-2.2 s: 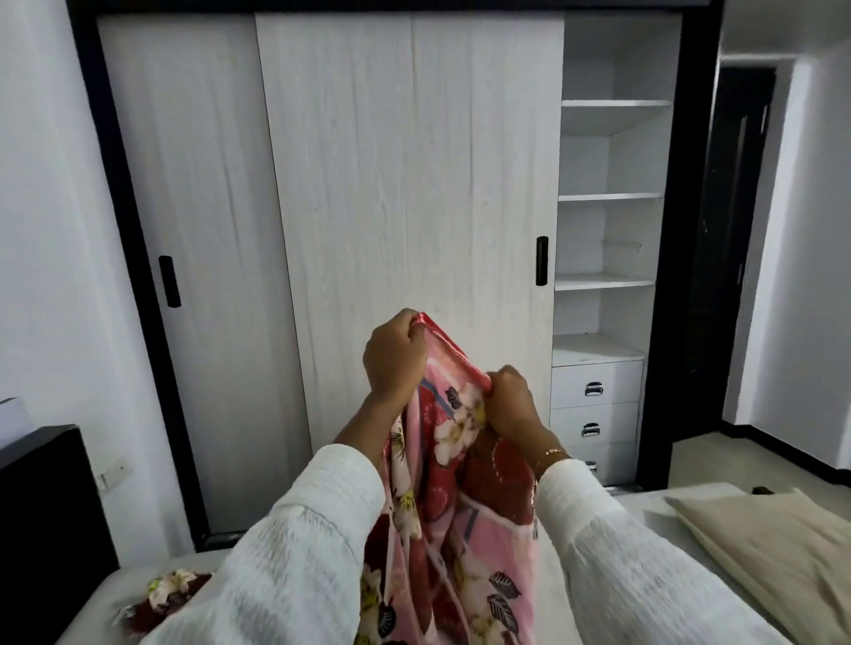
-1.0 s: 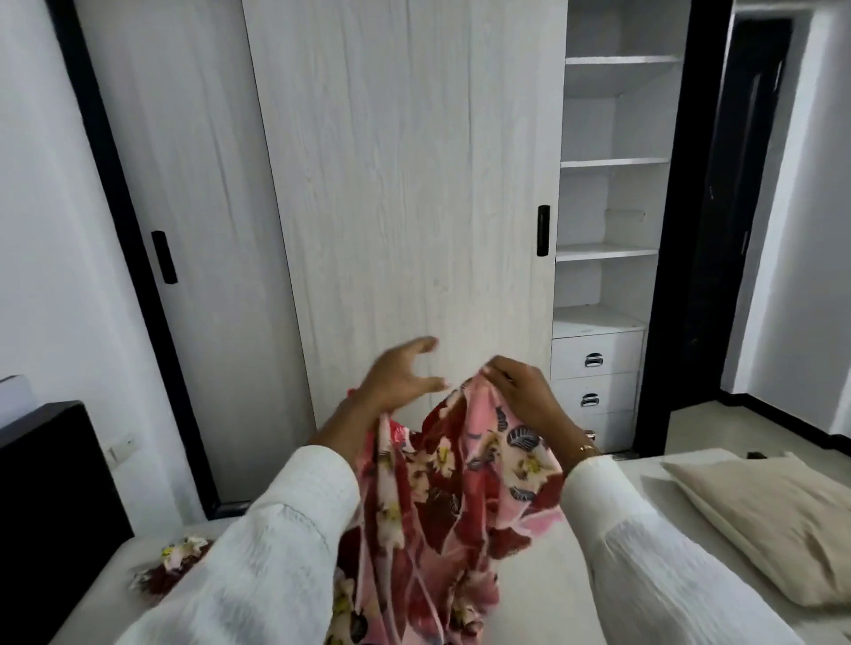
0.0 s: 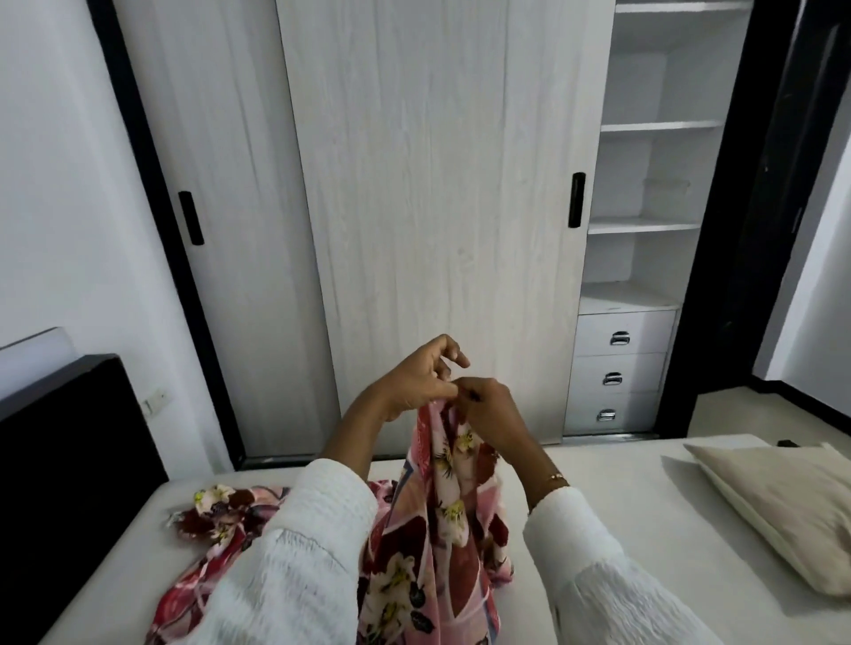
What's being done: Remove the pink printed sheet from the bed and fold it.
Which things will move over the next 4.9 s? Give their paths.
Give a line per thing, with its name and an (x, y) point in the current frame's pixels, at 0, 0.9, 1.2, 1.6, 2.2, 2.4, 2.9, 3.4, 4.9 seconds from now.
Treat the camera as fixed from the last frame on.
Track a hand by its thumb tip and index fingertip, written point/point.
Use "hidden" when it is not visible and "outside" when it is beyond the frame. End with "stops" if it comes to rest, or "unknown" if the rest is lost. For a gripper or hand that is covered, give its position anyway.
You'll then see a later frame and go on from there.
pink floral printed sheet: (428, 532) outside (377, 642) (381, 631) (409, 591) (409, 588) (418, 608) (417, 594) (413, 569)
left hand: (452, 390)/(455, 367) (384, 493)/(397, 488) (397, 481)/(396, 471) (366, 510)/(358, 504) (393, 425)/(416, 406) (419, 446)/(423, 425) (475, 525)/(457, 487) (375, 454)/(381, 470) (366, 448)/(371, 452)
right hand: (455, 392)/(442, 396) (418, 500)/(418, 473) (390, 522)/(398, 475) (443, 461)/(418, 457) (430, 463)/(446, 411) (477, 444)/(465, 427) (504, 441)/(497, 431) (517, 460)/(530, 441) (531, 433)/(526, 436)

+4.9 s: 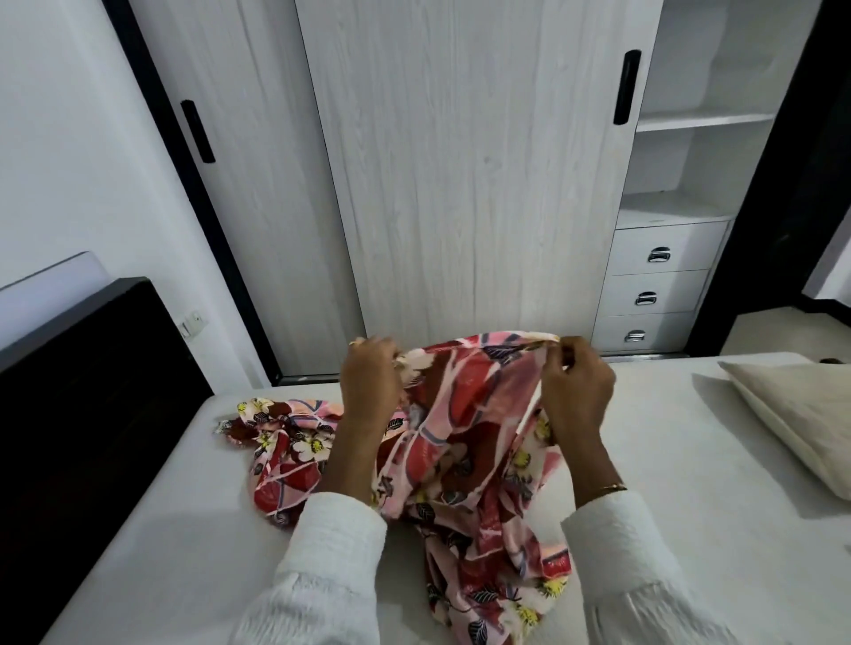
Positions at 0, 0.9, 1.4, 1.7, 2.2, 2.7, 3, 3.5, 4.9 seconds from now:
pink floral printed sheet: (439, 465) (478, 505) (459, 475) (464, 397) (469, 461) (410, 482) (400, 492) (394, 482) (420, 494)
left hand: (390, 357)/(395, 361) (502, 438)/(500, 400) (445, 362)/(451, 376) (394, 212)/(414, 220) (462, 316)/(455, 344) (469, 399)/(476, 408) (463, 414)/(471, 423) (458, 414)/(466, 415) (352, 394)/(373, 402)
right hand: (561, 341)/(555, 345) (563, 337)/(558, 363) (532, 379)/(537, 394) (531, 220)/(535, 207) (504, 345)/(519, 326) (513, 387)/(514, 391) (499, 403)/(512, 401) (480, 406)/(475, 385) (427, 441)/(405, 411)

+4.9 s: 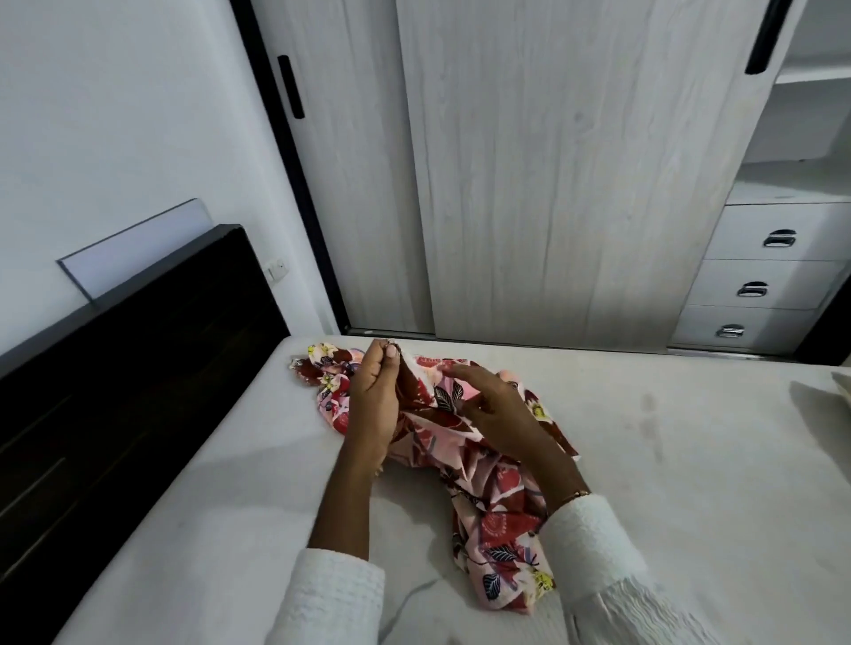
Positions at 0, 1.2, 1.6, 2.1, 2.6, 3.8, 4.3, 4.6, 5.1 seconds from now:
pink floral printed sheet: (445, 446) (491, 437) (473, 460) (467, 456) (459, 446) (461, 101) (483, 75) (502, 151) (529, 238)
left hand: (392, 345)/(410, 355) (319, 394)/(349, 406) (341, 397)/(372, 402) (349, 363)/(353, 360) (346, 359)/(359, 359) outside outside outside outside
right hand: (460, 400)/(443, 369) (391, 477)/(385, 480) (449, 428)/(438, 425) (452, 432)/(446, 432) (432, 411)/(433, 413) outside outside outside outside

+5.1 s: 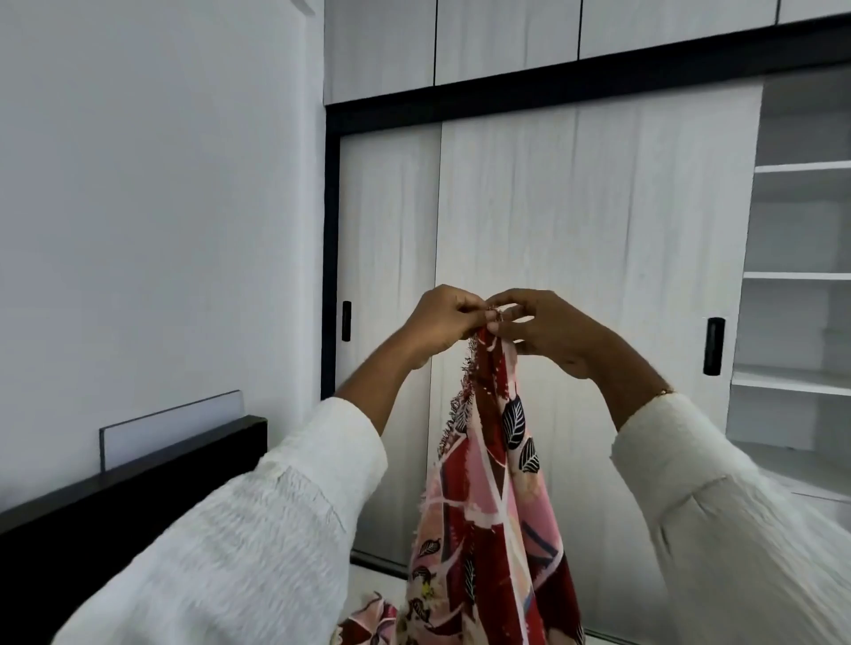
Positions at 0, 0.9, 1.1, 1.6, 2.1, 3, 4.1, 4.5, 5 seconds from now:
pink floral printed sheet: (489, 519) (527, 576) (504, 549) (531, 576) (547, 601) (495, 490) (481, 496) (468, 557) (492, 575)
left hand: (495, 315)/(496, 318) (460, 493)/(470, 501) (398, 423)/(418, 445) (492, 617)/(476, 630) (521, 551)/(521, 538) (361, 304)/(365, 294) (369, 371)/(366, 377) (341, 513)/(341, 481) (516, 370)/(516, 370)
right hand: (486, 328)/(480, 317) (539, 318)/(526, 317) (553, 316)/(535, 315) (562, 321)/(550, 318) (574, 327)/(564, 328) (648, 331)/(631, 325) (655, 310)/(638, 304) (556, 342)/(541, 336) (514, 371)/(507, 359)

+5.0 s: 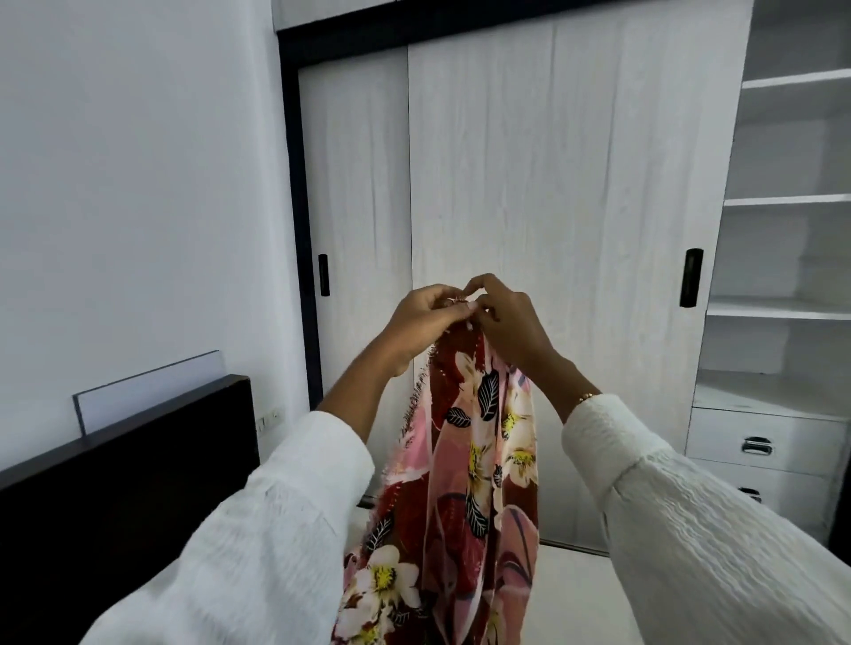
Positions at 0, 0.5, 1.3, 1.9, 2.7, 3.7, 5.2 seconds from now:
pink floral printed sheet: (452, 499) (443, 512) (421, 549) (429, 561) (433, 558) (436, 564) (420, 567)
left hand: (473, 301)/(474, 301) (428, 307)/(443, 315) (435, 305)/(442, 314) (442, 311)/(449, 322) (418, 316)/(423, 321) (401, 330)/(408, 332) (437, 276)/(444, 281)
right hand: (472, 302)/(465, 291) (462, 352)/(467, 347) (471, 521)/(457, 510) (458, 539)/(457, 552) (497, 571)/(497, 570) (531, 534)/(534, 522) (458, 583)/(472, 553)

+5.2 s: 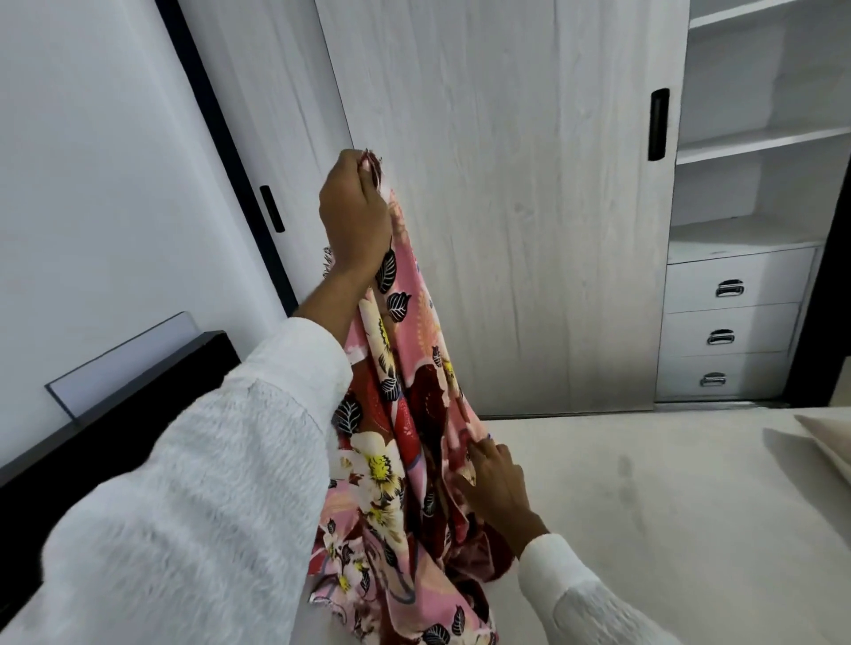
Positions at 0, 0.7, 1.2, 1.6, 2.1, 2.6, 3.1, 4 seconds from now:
pink floral printed sheet: (406, 459) (403, 450) (403, 449) (409, 446) (404, 436) (378, 375) (378, 319) (458, 413)
left hand: (352, 163)/(365, 169) (349, 161)/(361, 168) (345, 164)/(356, 168) (329, 166)/(340, 169) (294, 161)/(308, 166) (151, 146)/(182, 132) (99, 191)/(98, 172) (444, 261)/(427, 259)
right hand: (451, 464)/(461, 437) (437, 475)/(457, 479) (457, 463)/(466, 478) (492, 457)/(494, 462) (506, 444)/(508, 444) (537, 326)/(523, 311) (504, 106)/(475, 94) (448, 253)/(440, 264)

